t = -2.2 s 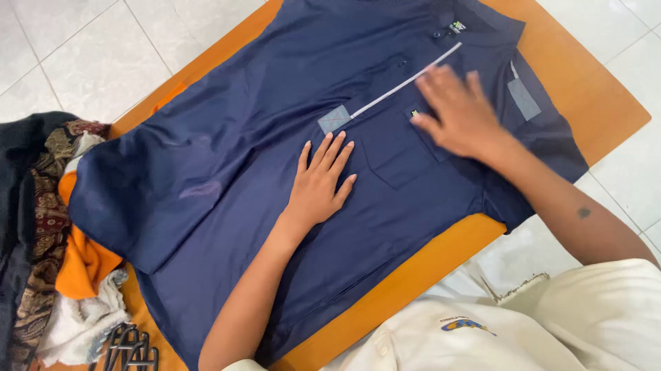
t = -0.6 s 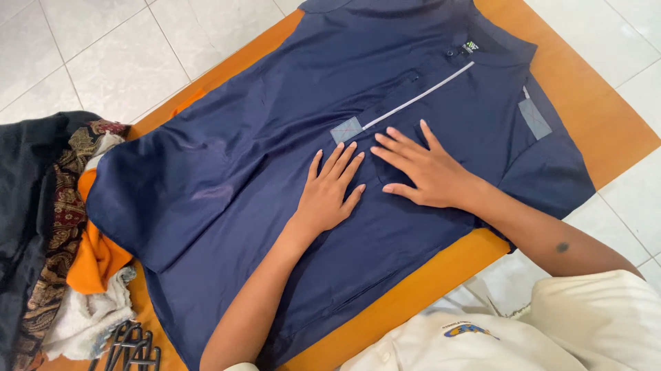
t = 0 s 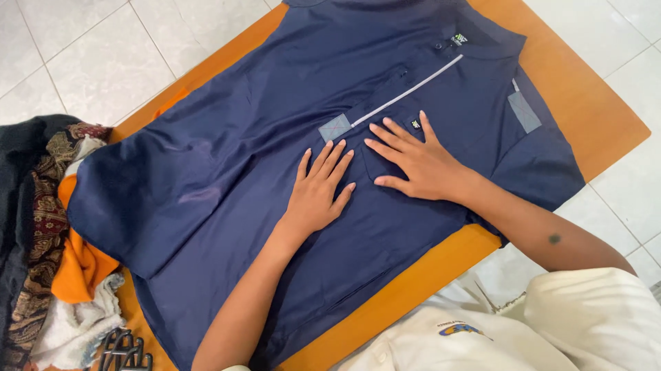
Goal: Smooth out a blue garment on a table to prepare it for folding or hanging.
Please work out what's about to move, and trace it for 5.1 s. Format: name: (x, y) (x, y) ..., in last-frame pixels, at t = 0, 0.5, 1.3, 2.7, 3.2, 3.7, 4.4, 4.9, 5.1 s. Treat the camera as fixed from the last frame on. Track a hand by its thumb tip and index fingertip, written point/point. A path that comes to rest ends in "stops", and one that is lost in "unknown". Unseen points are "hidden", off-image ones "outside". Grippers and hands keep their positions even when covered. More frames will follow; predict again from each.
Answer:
right hand: (374, 182)/(368, 142) (381, 174)/(373, 142) (396, 138)/(397, 100) (391, 143)/(393, 99) (395, 135)/(398, 98) (417, 109)/(423, 88) (391, 190)/(380, 152) (418, 127)/(425, 93) (365, 217)/(349, 181)

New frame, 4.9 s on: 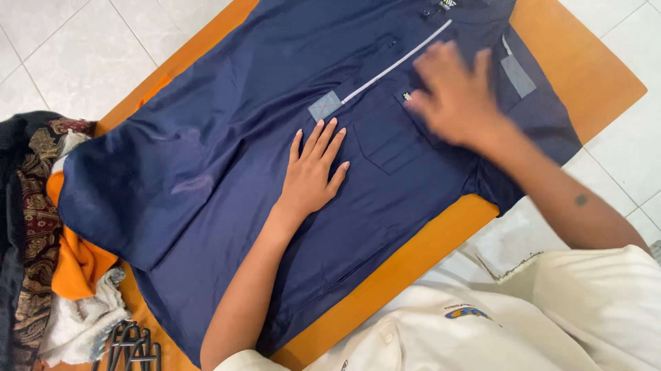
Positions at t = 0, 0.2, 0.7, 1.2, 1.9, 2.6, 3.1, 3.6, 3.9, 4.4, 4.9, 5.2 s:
right hand: (411, 99)/(418, 62) (361, 195)/(343, 160) (405, 78)/(419, 39) (408, 96)/(409, 55) (380, 126)/(378, 84) (388, 142)/(376, 105) (378, 160)/(366, 116) (401, 90)/(406, 46) (371, 161)/(357, 121) (403, 117)/(402, 73) (428, 75)/(427, 38) (376, 160)/(363, 120)

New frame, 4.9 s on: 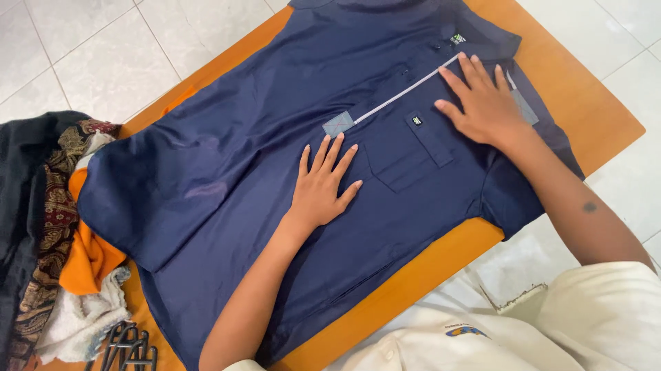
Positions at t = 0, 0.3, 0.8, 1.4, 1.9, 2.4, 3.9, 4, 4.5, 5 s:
left hand: (360, 182)/(356, 146) (360, 182)/(356, 145) (359, 182)/(355, 146) (361, 182)/(358, 146) (361, 180)/(356, 146) (360, 180)/(356, 146) (373, 194)/(357, 144) stops
right hand: (439, 104)/(441, 71) (386, 179)/(376, 141) (401, 129)/(407, 90) (417, 133)/(420, 95) (438, 98)/(446, 64) (446, 102)/(454, 66) (384, 166)/(378, 124) (381, 180)/(369, 140) (427, 126)/(433, 86) (427, 123)/(440, 80)

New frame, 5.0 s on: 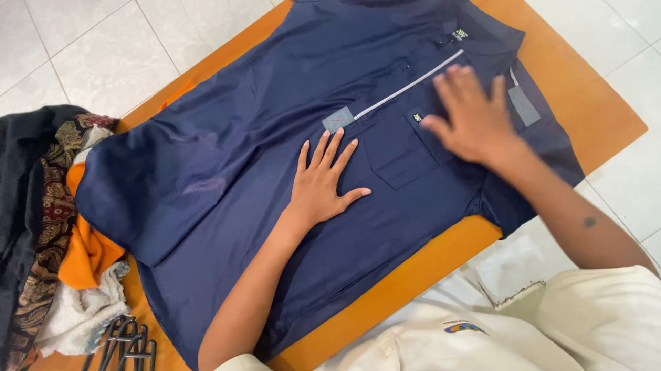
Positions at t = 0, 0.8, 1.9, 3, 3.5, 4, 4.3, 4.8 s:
right hand: (426, 119)/(438, 76) (418, 123)/(418, 82) (398, 140)/(399, 93) (399, 137)/(401, 106) (395, 142)/(396, 97) (399, 138)/(399, 105) (397, 142)/(395, 99) (393, 156)/(386, 117)

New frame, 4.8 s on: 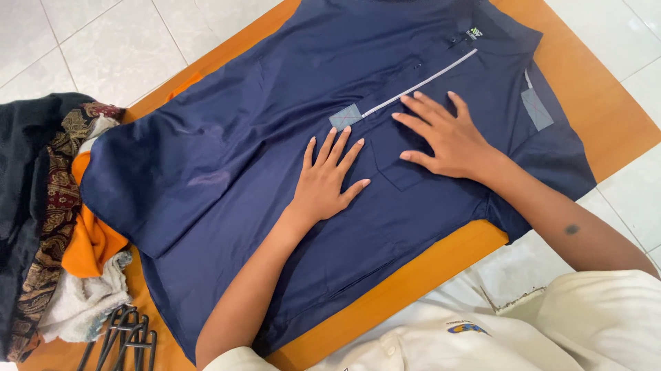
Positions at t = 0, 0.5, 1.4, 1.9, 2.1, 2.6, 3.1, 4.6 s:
right hand: (400, 155)/(395, 115) (414, 133)/(420, 88) (403, 150)/(397, 114) (391, 169)/(378, 126) (410, 124)/(417, 86) (424, 109)/(437, 75) (433, 100)/(440, 75) (393, 170)/(390, 126)

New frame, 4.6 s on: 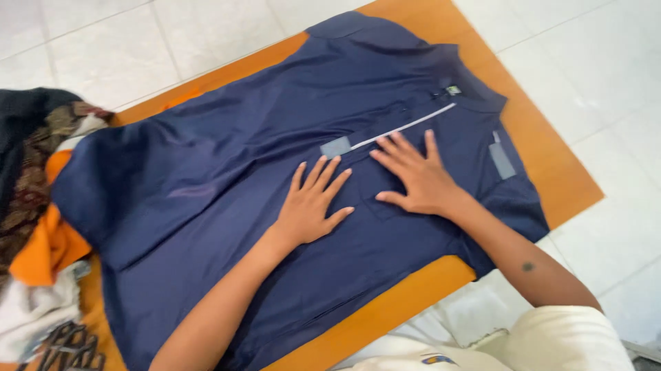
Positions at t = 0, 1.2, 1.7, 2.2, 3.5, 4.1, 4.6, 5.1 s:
navy blue shirt: (315, 165) (304, 167) (298, 170) (285, 183) (272, 197) (271, 198) (273, 196) (275, 192)
left hand: (351, 210)/(350, 171) (345, 205)/(332, 172) (247, 244)/(223, 220) (272, 235)/(247, 209) (292, 247)/(272, 217) (198, 239)/(166, 234) (262, 235)/(239, 209) (233, 238)/(216, 225)
right hand: (377, 196)/(373, 154) (341, 209)/(324, 167) (336, 188)/(334, 148) (287, 225)/(266, 192) (290, 221)/(270, 188) stops

